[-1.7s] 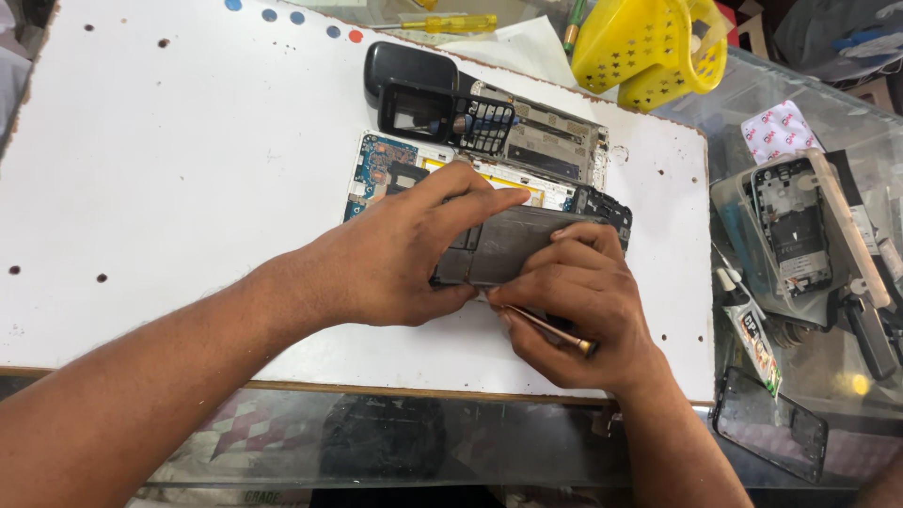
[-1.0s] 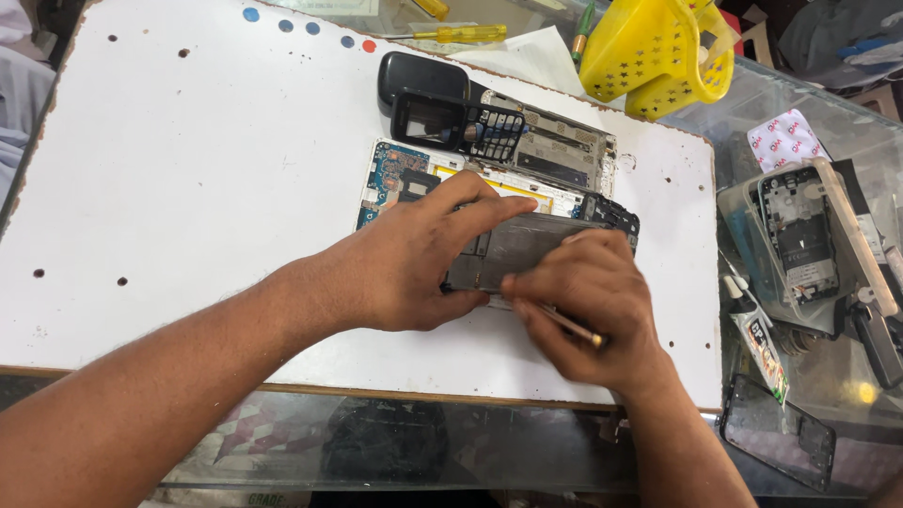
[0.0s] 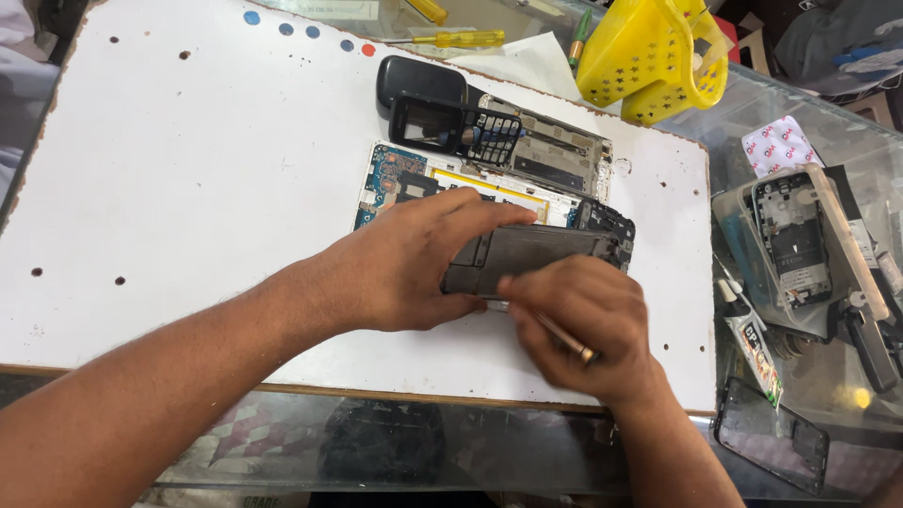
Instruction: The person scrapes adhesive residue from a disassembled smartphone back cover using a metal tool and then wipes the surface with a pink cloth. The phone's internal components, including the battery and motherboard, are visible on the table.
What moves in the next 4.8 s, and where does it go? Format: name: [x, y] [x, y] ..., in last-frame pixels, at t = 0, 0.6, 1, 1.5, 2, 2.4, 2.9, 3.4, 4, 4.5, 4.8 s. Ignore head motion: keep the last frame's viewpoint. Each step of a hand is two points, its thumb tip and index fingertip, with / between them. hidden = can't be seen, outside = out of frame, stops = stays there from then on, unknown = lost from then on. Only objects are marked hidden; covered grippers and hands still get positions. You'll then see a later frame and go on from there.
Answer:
copper-colored metal screwdriver: [556, 330] [580, 292] [552, 295] [603, 280] [617, 271] [578, 286] [556, 294] [555, 320] [540, 328] [587, 271] [528, 252]
gray smartphone back frame: [528, 262] [527, 263] [522, 264] [529, 260] [524, 256] [525, 262] [523, 262] [523, 261] [515, 258] [516, 264] [508, 265]
right hand: [525, 294]/[514, 278] [565, 265]/[555, 241] [537, 273]/[522, 242] [580, 255]/[566, 230] [594, 243]/[580, 225] [552, 267]/[545, 249] [518, 287]/[525, 270] [510, 300]/[517, 286] [497, 312]/[503, 293] [532, 275]/[558, 279] [546, 255]/[579, 209]

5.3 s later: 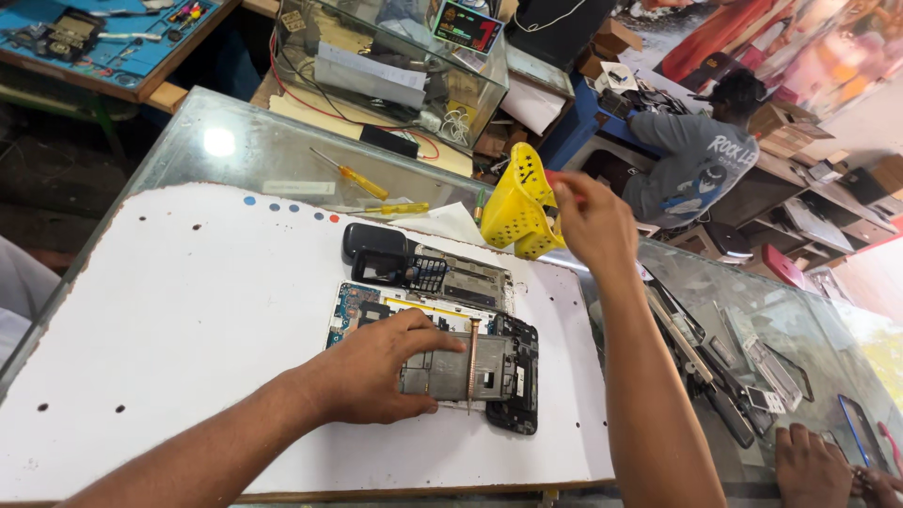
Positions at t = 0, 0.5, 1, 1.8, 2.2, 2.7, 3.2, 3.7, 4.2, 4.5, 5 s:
right hand: [554, 190]/[555, 180] [521, 178]/[518, 159] [514, 183]/[517, 169] [522, 176]/[523, 167] [525, 179]/[521, 170] [529, 187]/[528, 176] [563, 212]/[563, 195] [571, 204]/[580, 201] [564, 217]/[555, 189] [565, 198]/[567, 189] [575, 188]/[579, 178]

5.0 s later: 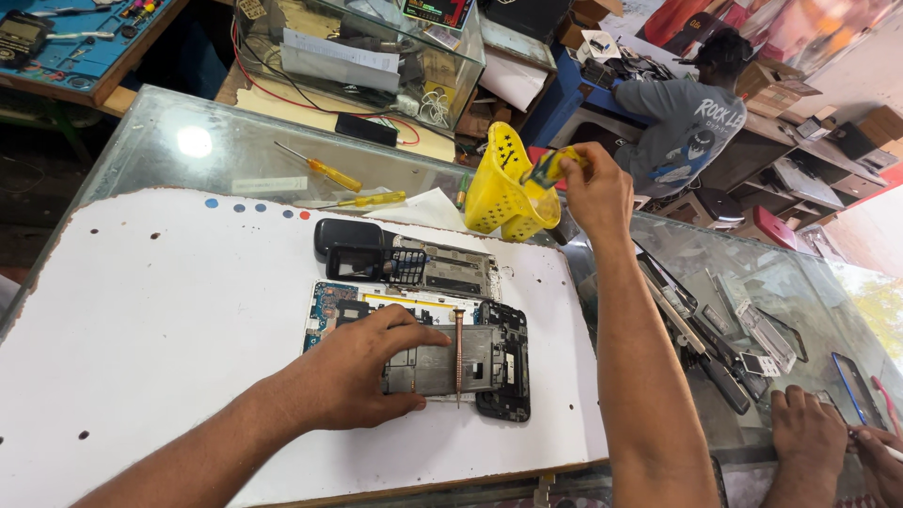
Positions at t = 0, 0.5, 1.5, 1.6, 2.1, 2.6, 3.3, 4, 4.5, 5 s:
copper-colored metal screwdriver: [459, 354] [459, 354] hidden hidden hidden hidden [487, 336] [547, 341] [502, 353] [498, 351]
small flat black piece: hidden hidden [449, 325] [446, 333] [447, 345] [427, 308] stops
yellow and green sachet: [552, 168] [548, 196] [558, 188] stops
left hand: [419, 411]/[451, 340] [420, 412]/[451, 342] [428, 395]/[434, 316] [433, 378]/[429, 325] [431, 351]/[425, 333] [430, 351]/[423, 330] [431, 345]/[434, 311] [422, 366]/[423, 353] [429, 373]/[414, 356] [420, 366]/[419, 358]
right hand: [563, 167]/[567, 156] [564, 208]/[541, 180] [447, 349]/[452, 310] [448, 350]/[456, 311] [472, 340]/[470, 308] [489, 362]/[475, 347] [463, 359]/[491, 362] [517, 333]/[500, 307] [469, 355]/[469, 346] [477, 360]/[469, 343]

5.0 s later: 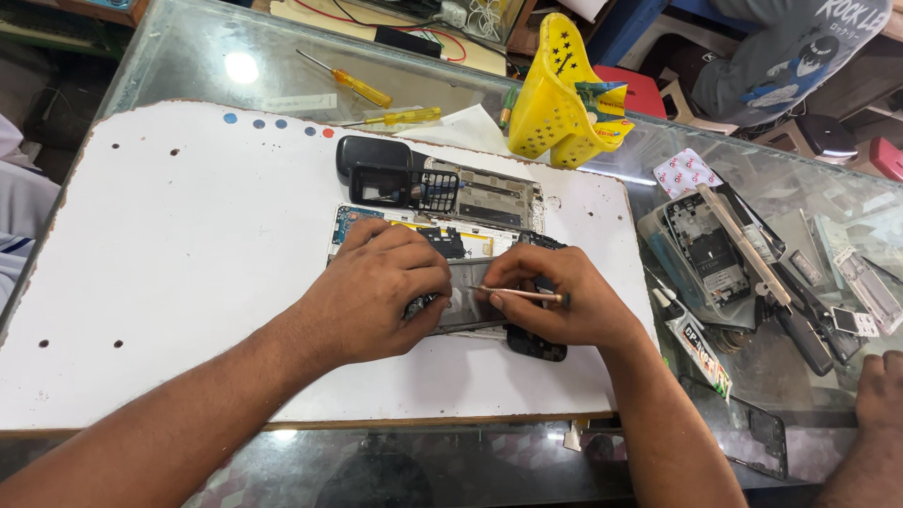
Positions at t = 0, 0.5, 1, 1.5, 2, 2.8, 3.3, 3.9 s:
copper-colored metal screwdriver: [522, 294] [513, 280] [526, 281] [516, 287] [526, 291] [492, 275] [502, 280] [506, 287]
left hand: [438, 305]/[438, 297] [438, 303]/[437, 293] [443, 302]/[438, 291] [445, 301]/[424, 285] [432, 285]/[425, 279] [451, 311]/[427, 278] [450, 316]/[427, 275] [452, 319]/[430, 275]
right hand: [498, 302]/[491, 284] [489, 290]/[487, 280] [496, 289]/[495, 281] [485, 291]/[484, 279] [492, 293]/[488, 276] [476, 290]/[470, 273] stops

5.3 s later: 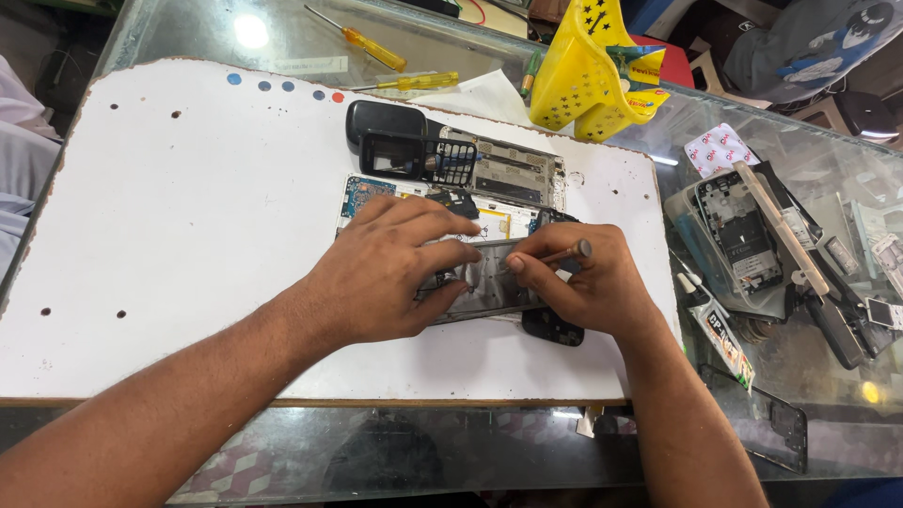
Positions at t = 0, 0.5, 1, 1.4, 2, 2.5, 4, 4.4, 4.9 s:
left hand: [460, 290]/[465, 266] [454, 293]/[468, 283] stops
right hand: [513, 261]/[518, 262] [511, 257]/[515, 267] [507, 265]/[515, 278] [516, 251]/[518, 260] [520, 247]/[527, 256] [515, 263]/[526, 275] [512, 261]/[511, 264] [504, 288]/[504, 289] [503, 289]/[501, 286]

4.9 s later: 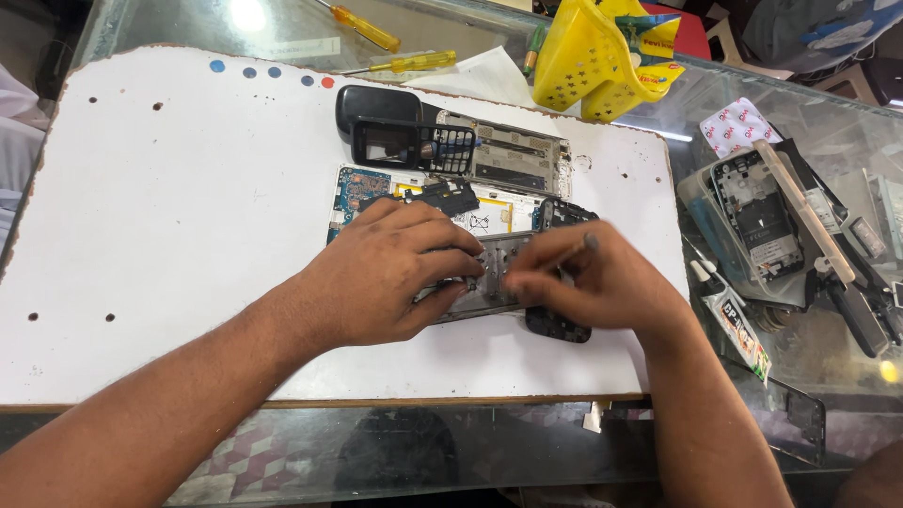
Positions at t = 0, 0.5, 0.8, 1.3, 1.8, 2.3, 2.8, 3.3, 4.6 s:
copper-colored metal screwdriver: [562, 261] [551, 248] [564, 254] [557, 285] [555, 273] [563, 279] [576, 288] [592, 264] [522, 295]
gray smartphone back frame: [488, 277] [486, 277] [492, 277] [484, 277] [485, 268] [499, 264] [495, 267] [500, 267] [475, 233]
left hand: [458, 294]/[470, 279] [460, 295]/[469, 273] [461, 291]/[454, 264] [451, 273]/[450, 258] [470, 310]/[454, 246] [474, 314]/[460, 252] [473, 308]/[460, 252] [479, 314]/[473, 236] [450, 272]/[460, 201]
right hand: [512, 282]/[510, 278] [520, 264]/[510, 251] [523, 274]/[516, 262] [516, 293]/[506, 279] [524, 274]/[509, 260] [533, 279]/[527, 272] [550, 286]/[541, 278] [557, 264]/[549, 257] [516, 282]/[506, 271]

